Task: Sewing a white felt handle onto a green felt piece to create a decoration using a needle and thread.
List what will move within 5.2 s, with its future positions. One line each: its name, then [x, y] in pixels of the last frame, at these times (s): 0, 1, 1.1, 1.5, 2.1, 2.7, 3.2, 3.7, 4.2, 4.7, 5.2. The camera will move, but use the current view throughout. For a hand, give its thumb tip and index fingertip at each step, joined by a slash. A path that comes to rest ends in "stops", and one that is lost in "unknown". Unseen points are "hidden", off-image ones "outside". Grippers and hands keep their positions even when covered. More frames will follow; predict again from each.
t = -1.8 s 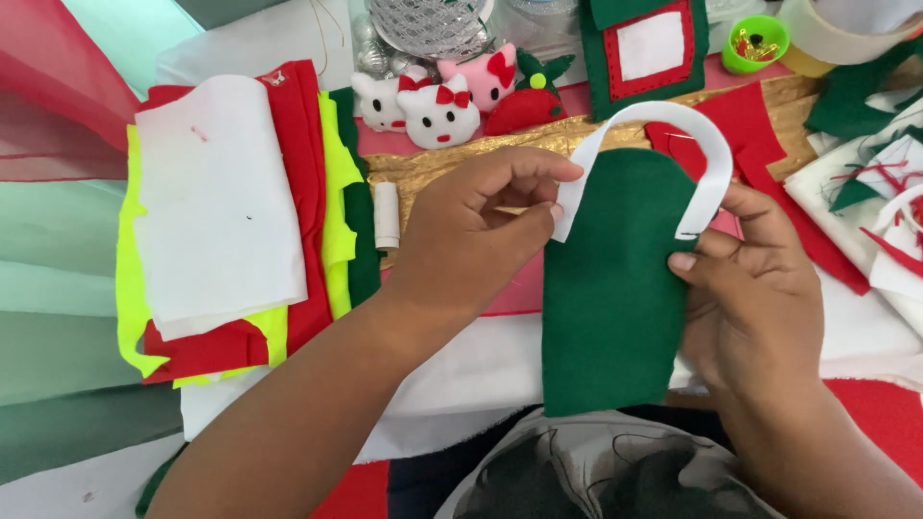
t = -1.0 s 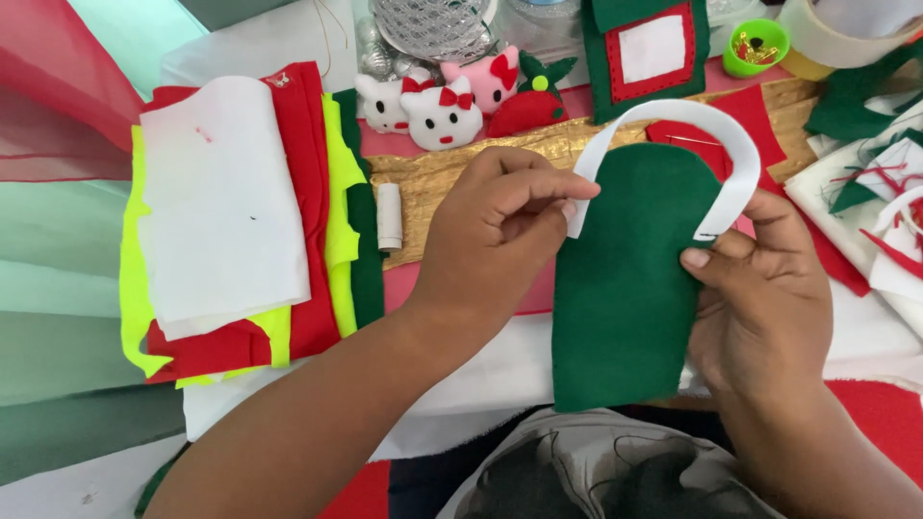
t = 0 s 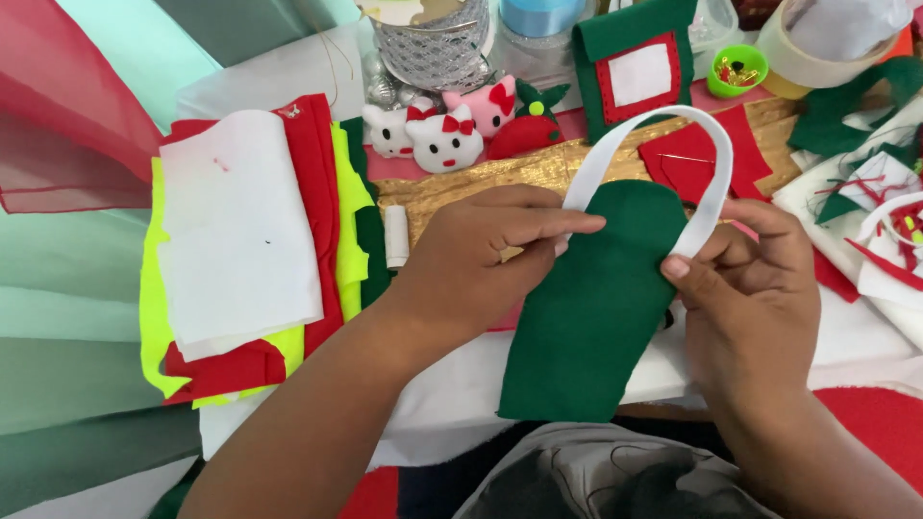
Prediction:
green felt piece with rounded top: [593, 303] [593, 297] [595, 295] [591, 307] [589, 347] [589, 334] [595, 344] [586, 340] [596, 354] [603, 359] [613, 362]
white felt handle strip: [669, 111] [639, 133] [638, 131] [625, 147] [621, 183] [635, 176] [640, 174] [618, 194] [615, 202] [598, 220] [589, 233]
left hand: [558, 237]/[600, 219] [557, 221]/[585, 204] [556, 220]/[585, 206] [559, 233]/[586, 187] [580, 262]/[603, 152] [576, 227]/[595, 159] [593, 246]/[607, 258] [593, 256]/[602, 251] [610, 299]/[610, 288] [592, 304]/[593, 300] [590, 317]/[589, 311]
right hand: [672, 262]/[722, 207] [675, 266]/[734, 175] [677, 266]/[735, 177] [686, 266]/[729, 187] [613, 283]/[622, 205] [615, 231]/[622, 218] [617, 239]/[622, 225] [610, 242]/[607, 225] [601, 267]/[598, 254] [595, 284]/[582, 270] [591, 294]/[585, 287]

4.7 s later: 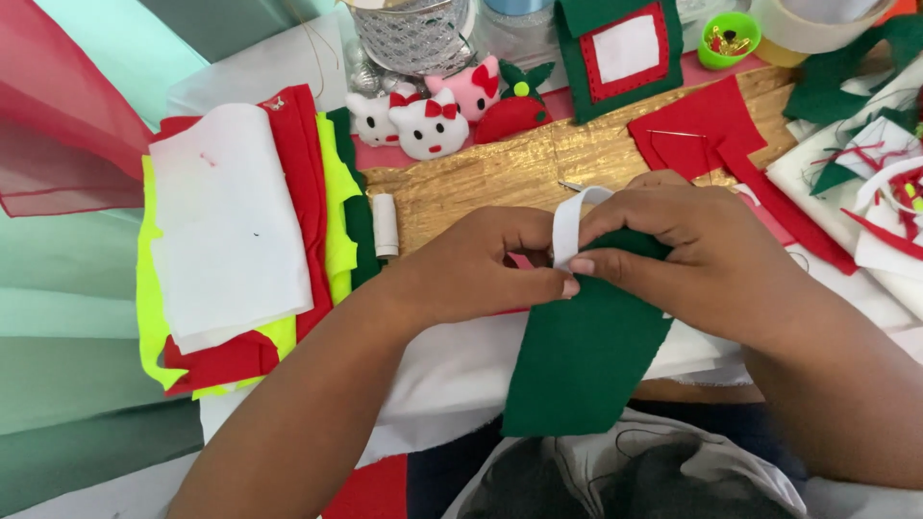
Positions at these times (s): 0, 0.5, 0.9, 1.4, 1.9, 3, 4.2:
green felt piece with rounded top: [588, 339] [599, 341] [601, 340] [586, 337] [579, 337] [594, 323] [564, 284]
white felt handle strip: [580, 199] [572, 213] [568, 216] [573, 198] [575, 197] [590, 174] [523, 151]
thin black thread: [802, 261] [802, 261] [802, 261] [802, 261] [802, 261] hidden [725, 300]
left hand: [577, 285]/[578, 280] [575, 298]/[575, 292] [566, 305]/[569, 303] [545, 285]/[549, 287] [539, 279]/[557, 276] [533, 275]/[524, 285] [504, 222]/[484, 239]
right hand: [579, 264]/[566, 251] [576, 274]/[570, 268] [571, 276]/[565, 270] [651, 201]/[628, 179] [630, 273]/[625, 213] [652, 252]/[668, 212] [703, 110]/[689, 105]

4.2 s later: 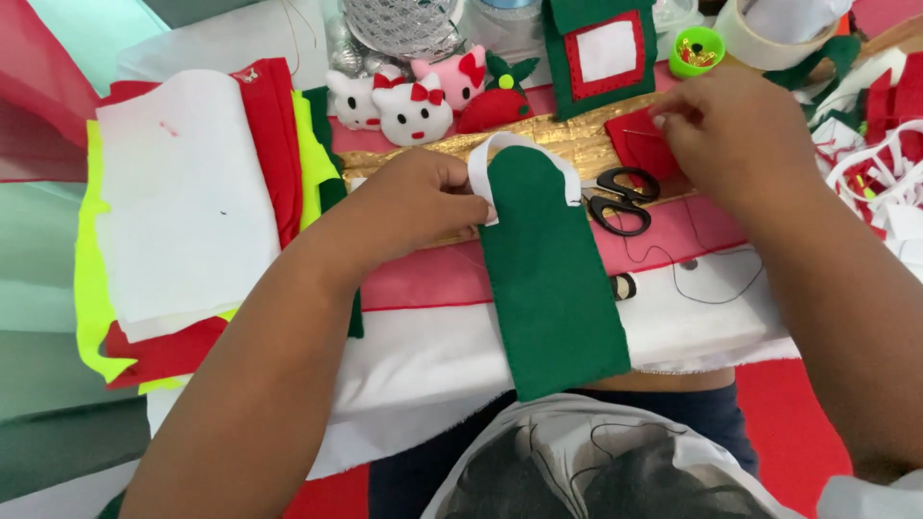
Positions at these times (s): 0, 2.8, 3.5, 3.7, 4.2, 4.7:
green felt piece with rounded top: [549, 274] [533, 250] stops
white felt handle strip: [513, 140] [485, 110] stops
thin black thread: [692, 296] [579, 132] [522, 160] [526, 160] [516, 141] [531, 141]
left hand: [490, 212]/[470, 228] [462, 123]/[491, 143] [523, 169]/[544, 192] [518, 165]/[543, 186] [490, 142]/[517, 166] [514, 154]/[523, 165]

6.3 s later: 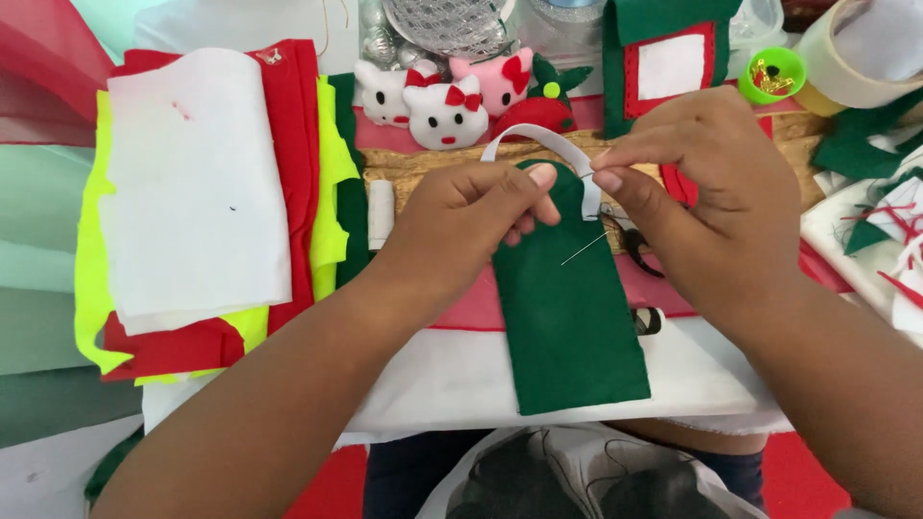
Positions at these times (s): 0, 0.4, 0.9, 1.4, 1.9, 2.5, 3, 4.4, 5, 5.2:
thin black thread: [580, 176] [556, 203] [582, 183] [576, 181] [575, 178] [577, 178] [568, 183] [579, 178] [567, 178] [563, 181]
left hand: [545, 170]/[559, 220] [545, 176]/[565, 187] [553, 181]/[571, 206] [559, 185]/[561, 213] [559, 186]/[572, 185] [564, 193]/[575, 181] [560, 187]/[566, 199] [565, 192]/[570, 171] [540, 180]/[544, 175] [533, 176]/[537, 182]
right hand: [604, 171]/[602, 167] [569, 226]/[557, 219] [596, 183]/[595, 181] [588, 172]/[591, 175] [591, 169]/[587, 173] [586, 180]/[590, 176] [576, 202]/[577, 181] [585, 180]/[581, 190] [587, 171]/[590, 185] [589, 172]/[584, 183]

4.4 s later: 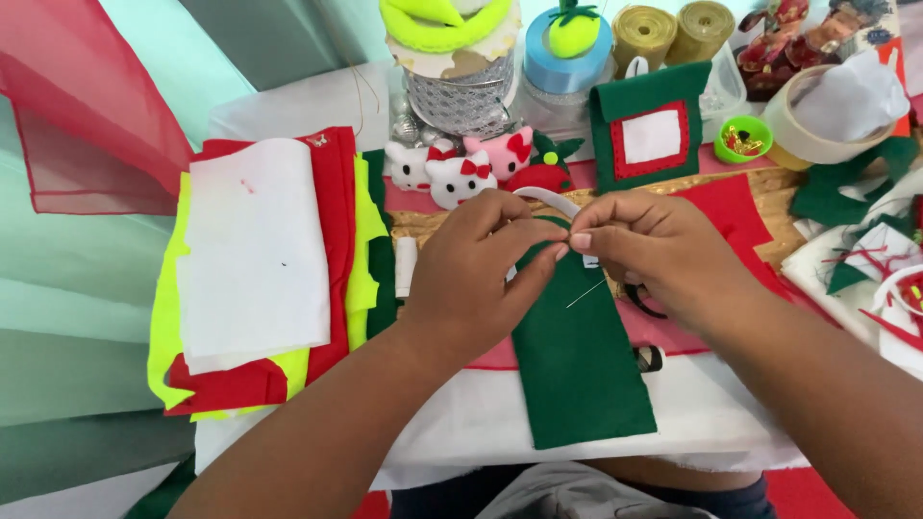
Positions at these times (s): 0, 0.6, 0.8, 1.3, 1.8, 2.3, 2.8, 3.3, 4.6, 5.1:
thin black thread: [568, 236] [559, 236] [556, 239] [543, 234] [545, 231] [563, 259] [567, 267] [560, 268] [556, 263] [553, 249]
left hand: [554, 249]/[558, 232] [534, 239]/[538, 235] [528, 236]/[533, 240] [517, 220]/[521, 231] [512, 223]/[518, 232] [558, 254]/[561, 264] [566, 258]/[569, 265] [557, 255]/[563, 251] [545, 248]/[552, 245] [540, 239]/[547, 237]
right hand: [575, 237]/[573, 245] [577, 229]/[580, 241] [578, 230]/[575, 240] [562, 238]/[561, 245] [575, 245]/[568, 229] [567, 262]/[564, 248] [561, 278]/[560, 253] [559, 279]/[556, 248] [572, 272]/[559, 264] [564, 260]/[548, 210]

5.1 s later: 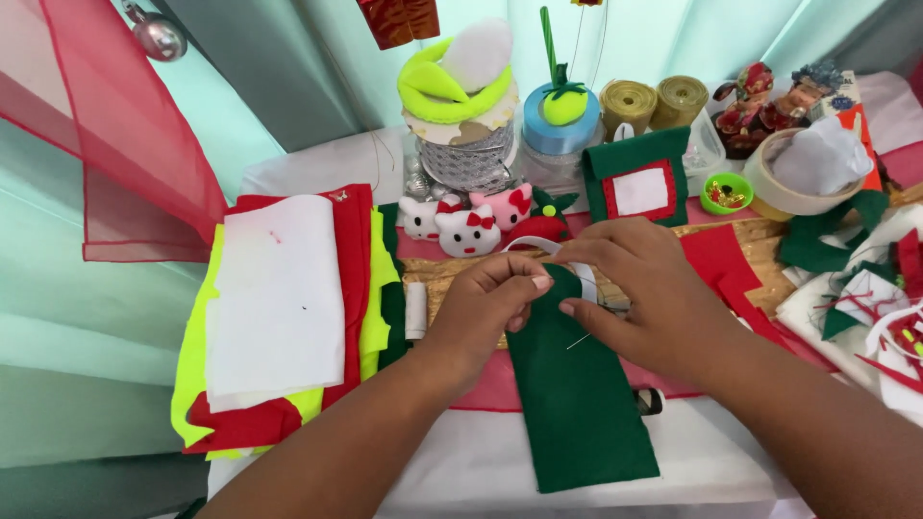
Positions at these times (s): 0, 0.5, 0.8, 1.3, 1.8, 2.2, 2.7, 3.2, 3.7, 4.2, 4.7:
thin black thread: [557, 291] [563, 285] [553, 301] [566, 282] [564, 274] [562, 279] [561, 284] [559, 271] [564, 281] [560, 291] [555, 297]
left hand: [545, 282]/[551, 281] [548, 271]/[567, 310] [554, 279]/[568, 291] [559, 286]/[570, 299] [554, 281]/[558, 301] [553, 284]/[560, 295] [553, 285]/[563, 294] [536, 269]/[550, 264] [553, 287]/[557, 271] [551, 296]/[553, 287] [544, 309]/[542, 313]
right hand: [568, 302]/[551, 256] [579, 290]/[571, 281] [563, 314]/[556, 306] [574, 279]/[566, 279] [573, 271]/[571, 274] [569, 277]/[573, 268] [572, 283]/[565, 273] [579, 268]/[577, 277] [572, 275]/[569, 287] [568, 281]/[562, 290] [570, 285]/[560, 289]

